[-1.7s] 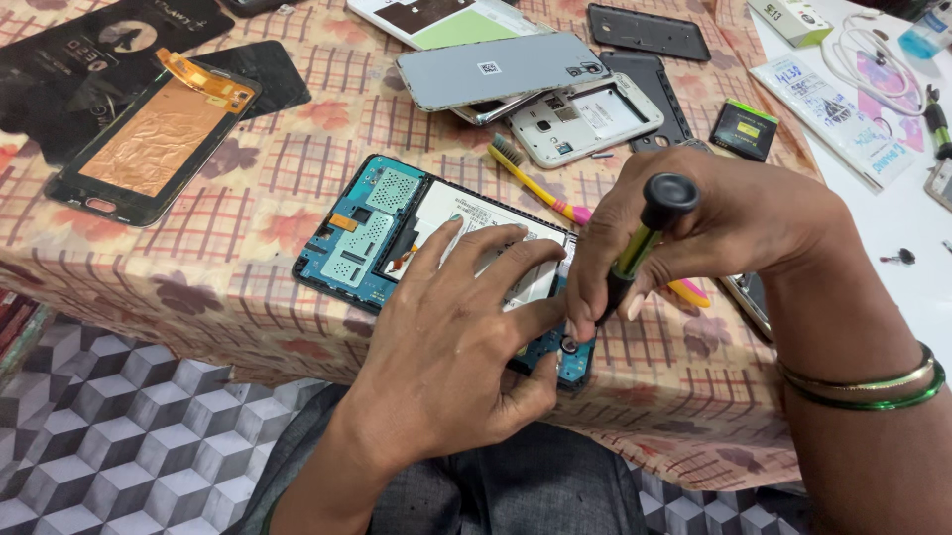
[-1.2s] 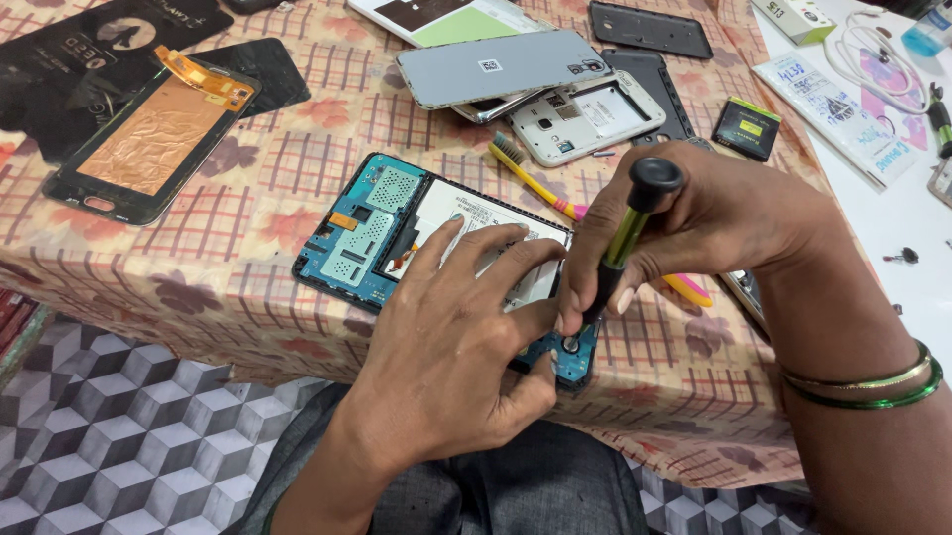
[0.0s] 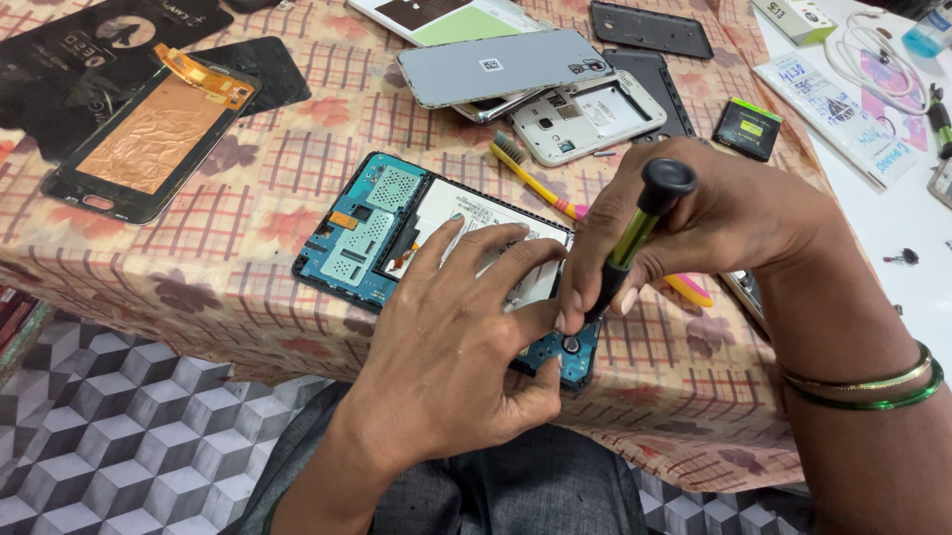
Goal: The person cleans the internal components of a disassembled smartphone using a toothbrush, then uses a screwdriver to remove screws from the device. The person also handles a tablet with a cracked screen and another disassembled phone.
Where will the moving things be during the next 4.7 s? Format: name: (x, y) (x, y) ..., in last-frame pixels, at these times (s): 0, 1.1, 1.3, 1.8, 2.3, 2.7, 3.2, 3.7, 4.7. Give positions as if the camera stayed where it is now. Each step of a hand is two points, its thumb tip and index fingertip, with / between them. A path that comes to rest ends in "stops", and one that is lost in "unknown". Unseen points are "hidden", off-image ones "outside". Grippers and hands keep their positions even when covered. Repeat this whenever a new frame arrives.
black and green screwdriver: (626, 247) (628, 239) (628, 239) (631, 245) (628, 243) (621, 253) (629, 243) (637, 233) (649, 211)
left hand: (548, 377)/(556, 317) (546, 377)/(554, 315) (546, 376)/(554, 317) (550, 373)/(555, 315) (551, 371)/(552, 314) (550, 373)/(552, 320) (547, 374)/(556, 321) (547, 382)/(558, 318) (546, 370)/(578, 301)
right hand: (617, 294)/(589, 300) (621, 283)/(587, 285) (618, 289)/(587, 288) (620, 297)/(591, 293) (622, 297)/(591, 291) (616, 296)/(592, 299) (633, 284)/(605, 282) (629, 280)/(606, 275) (653, 281)/(627, 274)

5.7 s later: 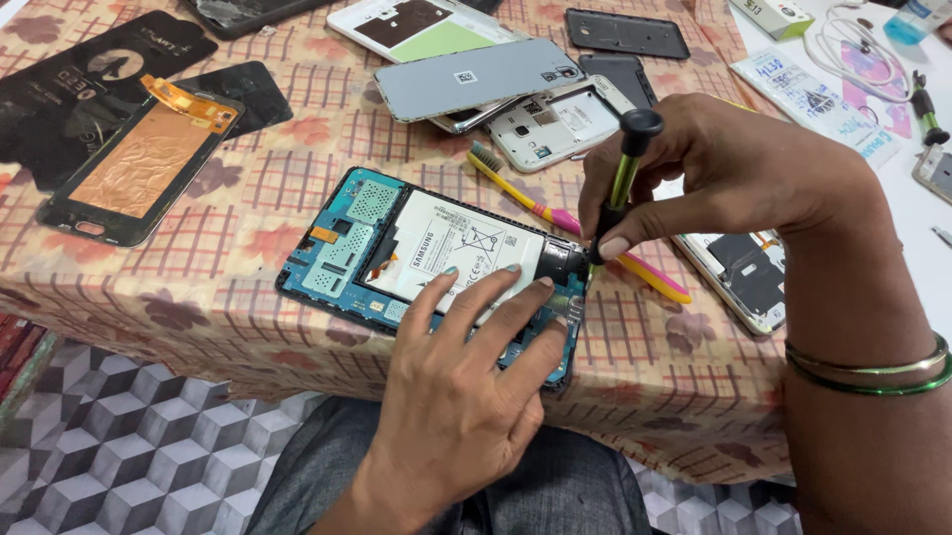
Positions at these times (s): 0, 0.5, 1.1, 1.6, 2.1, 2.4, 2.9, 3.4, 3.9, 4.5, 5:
black and green screwdriver: (617, 198) (624, 206) (617, 233) (646, 243) (643, 219) (659, 227) (700, 192) (579, 178) (584, 193) (606, 145) (610, 166)
opened tablet with cracked screen: (437, 273) (435, 273) (436, 273) (435, 272) (434, 272) (433, 273) (431, 272) (431, 271) (433, 277) (452, 284) (458, 284)
left hand: (529, 378)/(552, 335) (551, 390)/(550, 352) (577, 407)/(553, 328) (563, 405)/(556, 324) (555, 392)/(557, 328) (548, 386)/(570, 342) (548, 382)/(564, 343) (545, 388)/(568, 342) (491, 386)/(502, 362) (535, 379)/(541, 357) (557, 391)/(573, 346)
right hand: (615, 253)/(597, 230) (622, 262)/(595, 246) (608, 304)/(587, 279) (652, 310)/(628, 267) (645, 266)/(610, 270) (643, 295)/(623, 268) (677, 261)/(671, 265) (592, 188)/(570, 218) (586, 213)/(573, 238) (607, 158)/(578, 185) (590, 197)/(599, 213)

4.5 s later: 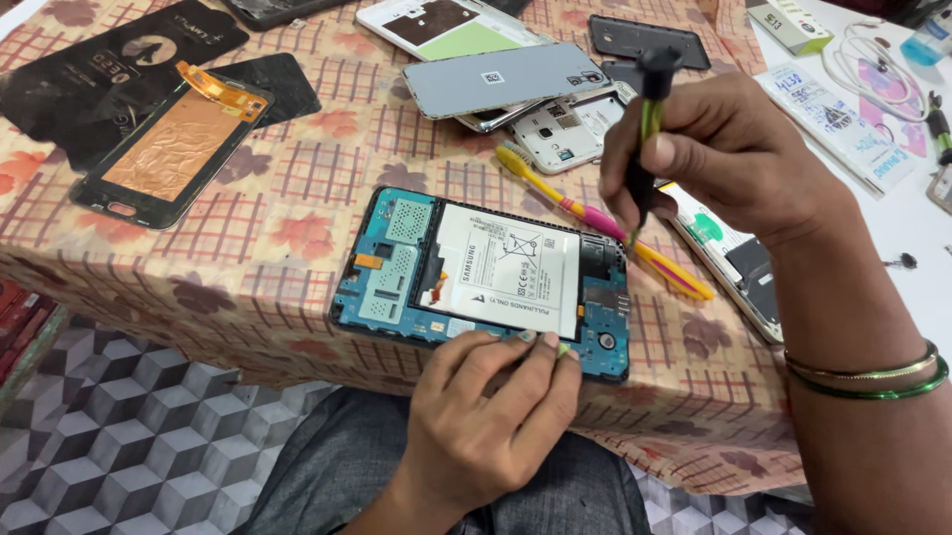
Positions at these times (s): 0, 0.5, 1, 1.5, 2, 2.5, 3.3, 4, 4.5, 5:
black and green screwdriver: (646, 149) (644, 170) (662, 150) (656, 151) (632, 142) (626, 135) (548, 134) (603, 100) (623, 174) (656, 171)
opened tablet with cracked screen: (482, 279) (486, 280) (491, 277) (498, 282) (509, 287) stops
left hand: (561, 377)/(568, 356) (582, 389)/(599, 346) (603, 377)/(604, 355) (617, 374)/(618, 321) (632, 383)/(631, 333) (629, 386)/(634, 328) (658, 429)/(647, 331) (642, 387)/(638, 328) (646, 399)/(632, 341) (536, 389)/(518, 349)
right hand: (648, 161)/(613, 187) (622, 200)/(629, 216) (634, 203)/(624, 189) (647, 209)/(633, 183) (613, 183)/(602, 161) (607, 175)/(600, 157) (545, 158)/(540, 148) (577, 134)/(575, 122) (602, 218)/(601, 201) (621, 236)/(618, 222)

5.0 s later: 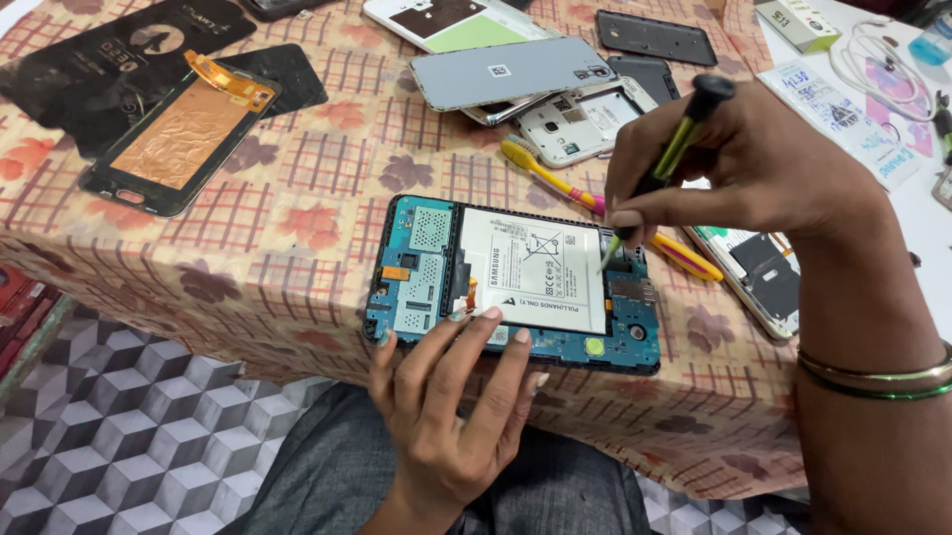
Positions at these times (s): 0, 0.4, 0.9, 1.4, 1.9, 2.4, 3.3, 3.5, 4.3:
black and green screwdriver: (663, 166) (665, 212) (665, 149) (638, 247) (655, 260) (644, 247) (637, 255) (636, 257) (642, 277)
left hand: (539, 381)/(522, 341) (577, 412)/(588, 358) (539, 395)/(585, 351) (550, 395)/(582, 358) (546, 393)/(582, 357) (556, 399)/(582, 358) (558, 398)/(583, 359) (551, 394)/(582, 358) (549, 393)/(582, 353)
right hand: (627, 231)/(624, 217) (647, 274)/(622, 258) (625, 212)/(612, 178) (615, 302)/(596, 285) (616, 306)/(606, 289) (614, 299)/(602, 285) (604, 305)/(595, 290) (599, 311)/(592, 294) (628, 307)/(627, 282)

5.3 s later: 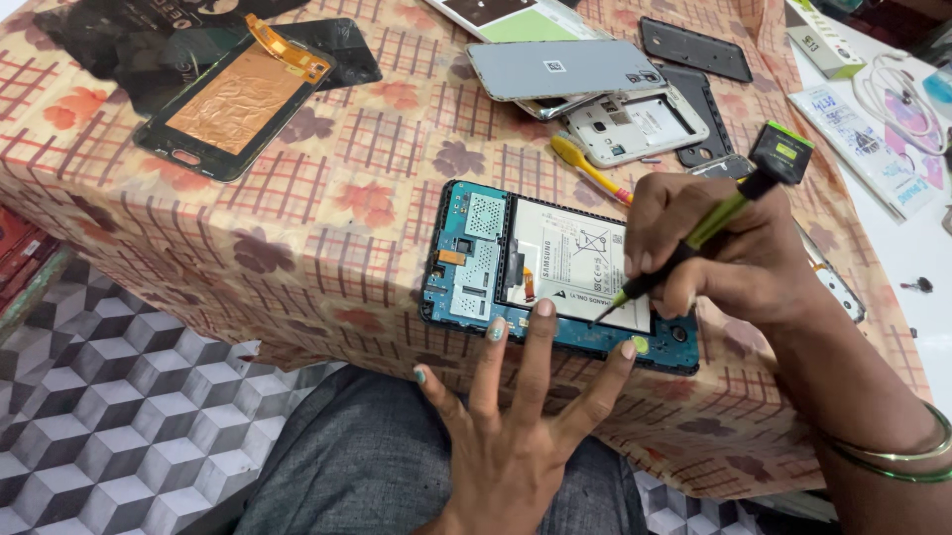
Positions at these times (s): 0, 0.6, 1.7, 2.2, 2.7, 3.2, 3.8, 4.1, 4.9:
black and green screwdriver: (686, 247) (778, 224) (925, 195) (943, 155) (922, 166) (903, 156) outside (926, 137) (694, 183)
opened tablet with cracked screen: (558, 272) (571, 277) (590, 281) (592, 280) (582, 280) (596, 293) (588, 207) (535, 195) (515, 251)
left hand: (575, 389)/(624, 355) (555, 346)/(557, 311) (659, 360)/(616, 303) (666, 352)/(607, 308) (469, 337)/(477, 277) (464, 330)/(487, 305) (480, 158)/(451, 186) (434, 106)/(417, 170) (459, 133)/(451, 162)
right hand: (682, 292)/(657, 271) (773, 248)/(698, 231) (853, 194)/(765, 178) (879, 139)/(807, 136) (813, 179)/(776, 146) (866, 168)/(802, 161) (928, 129)/(880, 131) (869, 125)/(843, 130) (641, 189)/(643, 168)

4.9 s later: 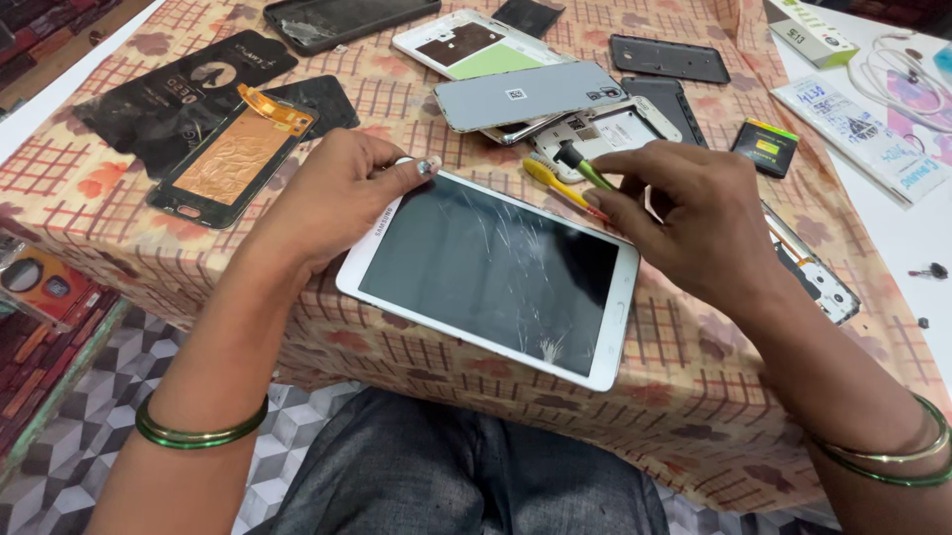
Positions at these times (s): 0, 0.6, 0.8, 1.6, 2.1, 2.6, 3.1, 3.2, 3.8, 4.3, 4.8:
black and green screwdriver: (613, 193) (597, 219) (598, 218) (600, 232) (597, 242) (668, 144) (664, 200) (660, 203) (767, 147) (754, 170) (759, 169)
opened tablet with cracked screen: (491, 269) (506, 265) (509, 265) (495, 249) (447, 195) (416, 164) stops
yellow and pink toothbrush: (598, 213) (598, 213) (598, 213) (598, 213) (598, 213) (598, 213) (625, 214) (625, 216) (747, 167) (728, 178) (732, 174)
white disassembled phone: (610, 137) (610, 137) (610, 137) (610, 137) (610, 137) (610, 137) (610, 137) (610, 137) (622, 144) (628, 148) (629, 166)
blue-grey phone back panel: (528, 95) (528, 95) (528, 95) (528, 95) (528, 95) (528, 95) (528, 95) (528, 95) (550, 80) (553, 76) (523, 66)
left hand: (421, 169)/(422, 195) (461, 164)/(430, 154) (460, 175)/(428, 155) (561, 364)/(550, 325) (430, 312)/(446, 269) (354, 267)/(385, 224) (511, 130)/(510, 120) (543, 120)/(550, 115) (619, 182)/(590, 133) (613, 187)/(607, 119) (609, 223)/(555, 145)
right hand: (590, 202)/(590, 182) (583, 220)/(580, 200) (583, 219)/(586, 197) (706, 121)/(691, 116) (592, 237)/(613, 227) (641, 154)/(658, 160) (613, 220)/(632, 207) (614, 224)/(637, 213) (730, 159)/(757, 166) (722, 192)/(746, 183) (722, 187)/(743, 178)

